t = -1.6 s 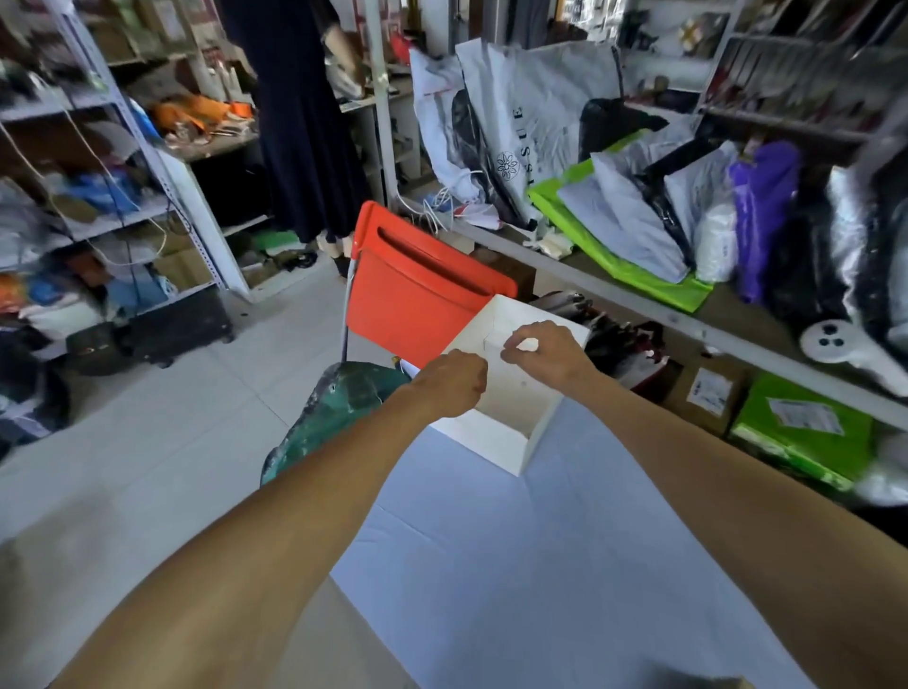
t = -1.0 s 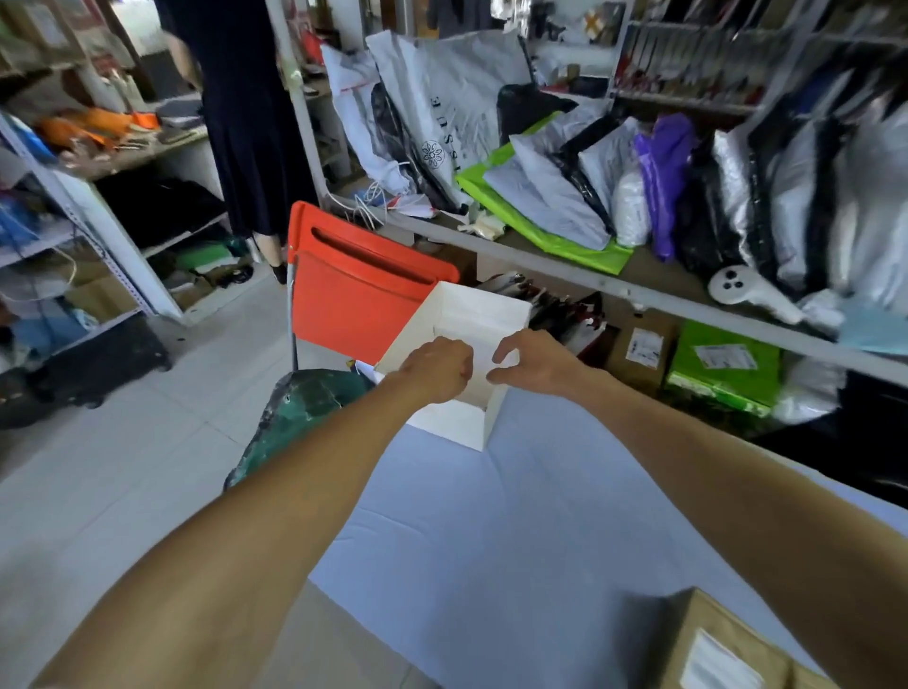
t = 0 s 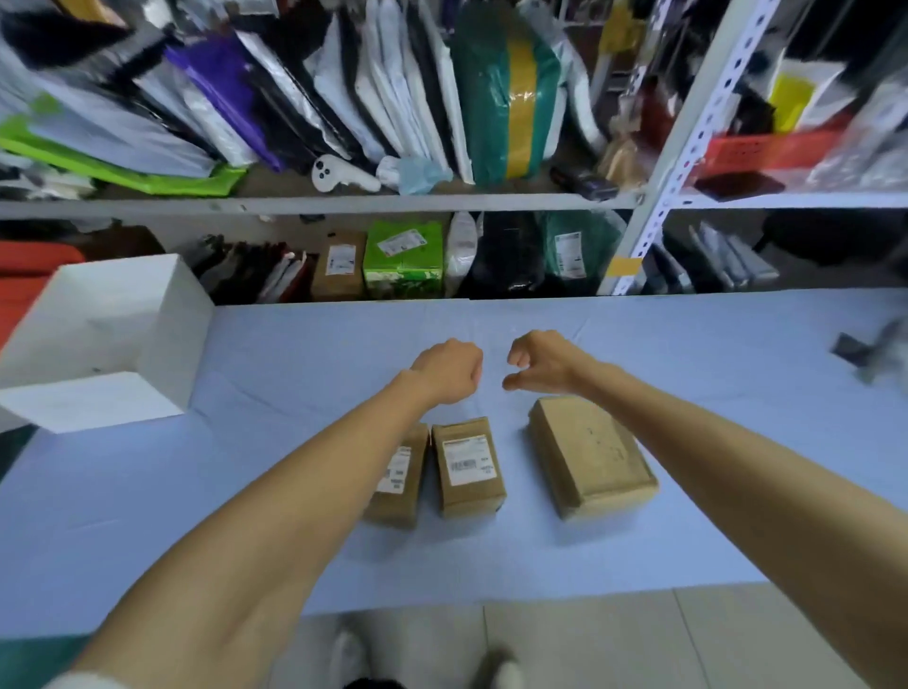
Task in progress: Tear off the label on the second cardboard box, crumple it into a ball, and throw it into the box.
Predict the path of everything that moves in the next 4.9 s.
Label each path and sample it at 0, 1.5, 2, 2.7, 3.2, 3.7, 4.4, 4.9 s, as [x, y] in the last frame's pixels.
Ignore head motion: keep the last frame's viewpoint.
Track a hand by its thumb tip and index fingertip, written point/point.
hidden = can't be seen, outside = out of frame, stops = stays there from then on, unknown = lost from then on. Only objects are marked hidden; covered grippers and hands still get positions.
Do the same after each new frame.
small cardboard box with white label: [468, 466] [501, 457] [527, 439] [508, 433] stops
left hand: [467, 375]/[472, 377] [499, 481]/[476, 432] [530, 468]/[506, 421] [505, 457]/[488, 412] [500, 465]/[488, 415] [497, 467]/[492, 417] stops
right hand: [502, 383]/[511, 362] [514, 475]/[518, 418] [542, 464]/[541, 402] [525, 468]/[530, 394] [534, 462]/[538, 394] stops

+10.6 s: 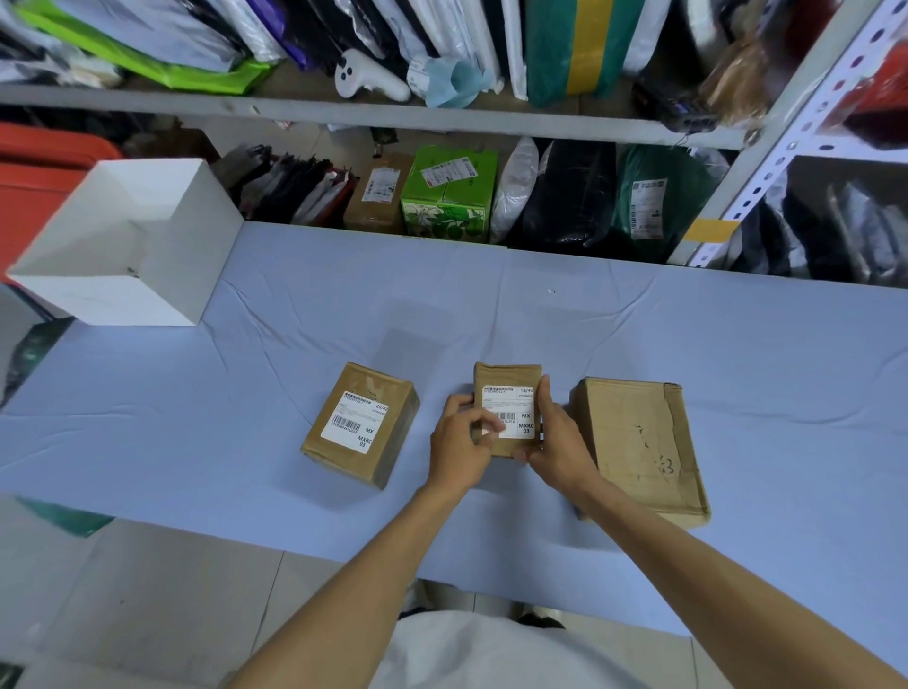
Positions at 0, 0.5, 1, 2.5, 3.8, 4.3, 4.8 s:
left hand: [489, 433]/[499, 421] [488, 391]/[483, 385] [483, 385]/[484, 388] [483, 402]/[483, 387] [482, 384]/[482, 386] [474, 386]/[479, 393] [484, 389]/[483, 384]

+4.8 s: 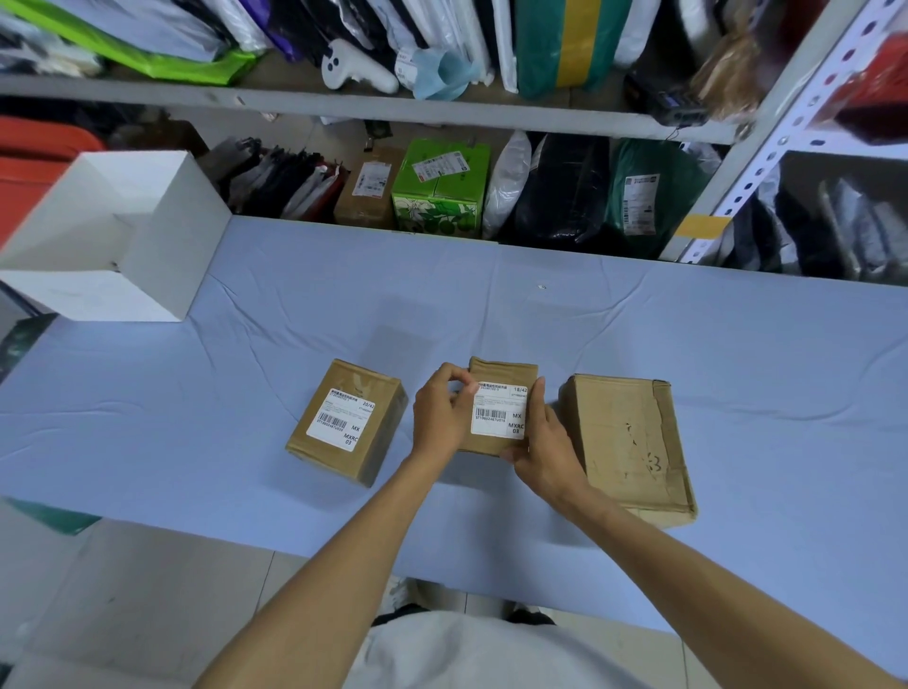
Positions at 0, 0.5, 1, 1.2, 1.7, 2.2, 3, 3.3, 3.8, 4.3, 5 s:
left hand: [471, 386]/[470, 381] [469, 404]/[467, 385] [477, 390]/[472, 389] [475, 387]/[472, 393] [476, 388]/[472, 396] [477, 409]/[475, 393] [477, 406]/[478, 402] [477, 402]/[476, 399] stops
right hand: [508, 449]/[545, 371] [497, 458]/[536, 368] [497, 457]/[537, 368] [499, 458]/[539, 370] [498, 458]/[541, 366] [499, 459]/[539, 368] [501, 459]/[538, 369] [497, 472]/[540, 370] stops

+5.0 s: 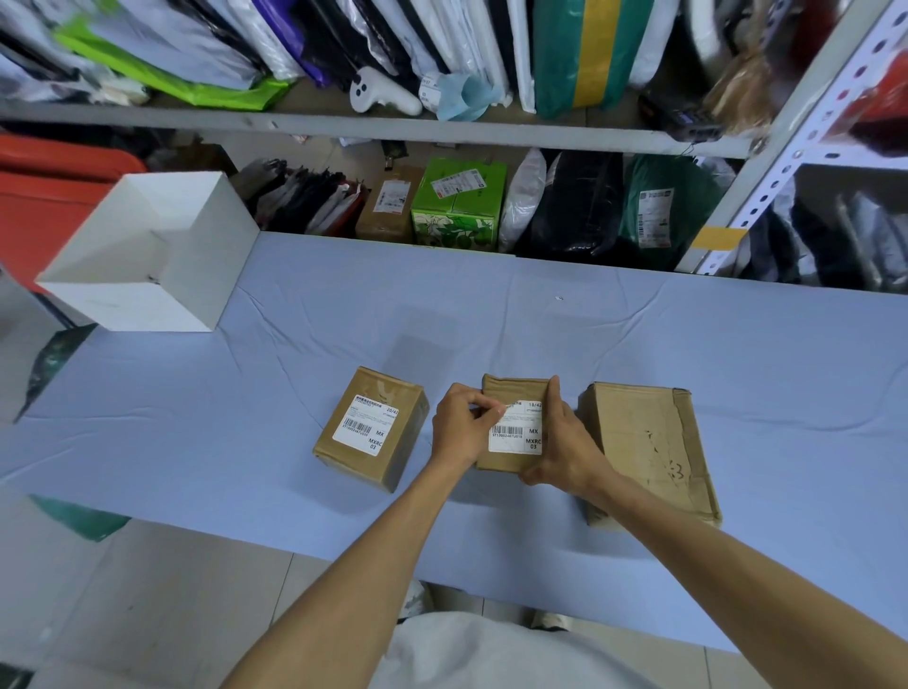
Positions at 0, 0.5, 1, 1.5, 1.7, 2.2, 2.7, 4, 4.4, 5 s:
right hand: [517, 475]/[560, 372] [516, 475]/[557, 371] [518, 470]/[551, 370] [519, 471]/[541, 373] [520, 471]/[543, 372] [520, 468]/[556, 369] stops

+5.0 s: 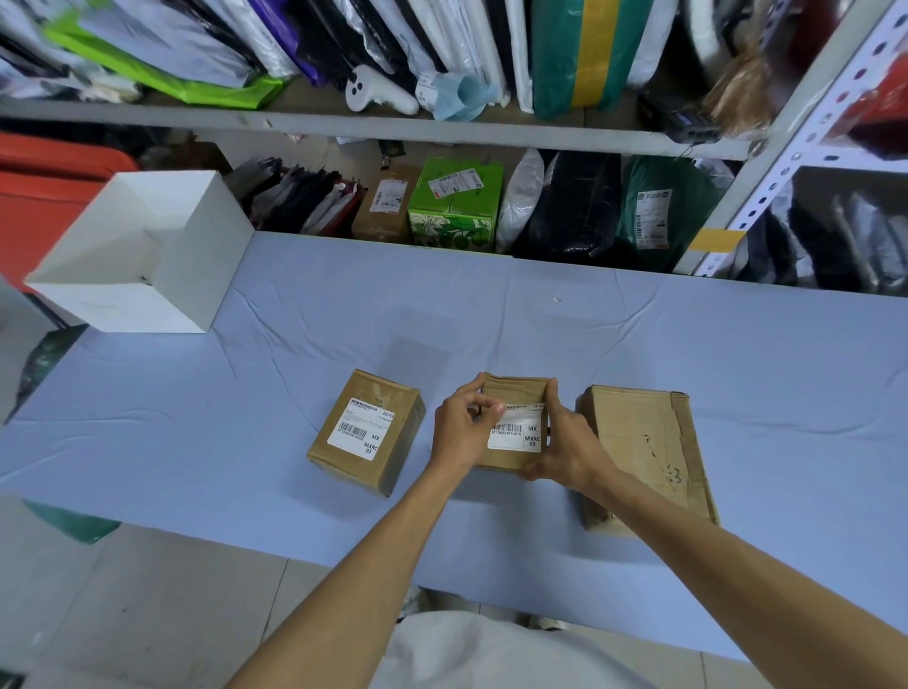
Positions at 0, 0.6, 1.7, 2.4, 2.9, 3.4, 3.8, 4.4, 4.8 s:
right hand: [516, 471]/[559, 371] [518, 468]/[561, 371] [517, 470]/[559, 370] [521, 473]/[558, 372] [524, 471]/[562, 371] [525, 473]/[535, 402] [525, 470]/[537, 401] [520, 469]/[540, 389] [527, 473]/[533, 400]

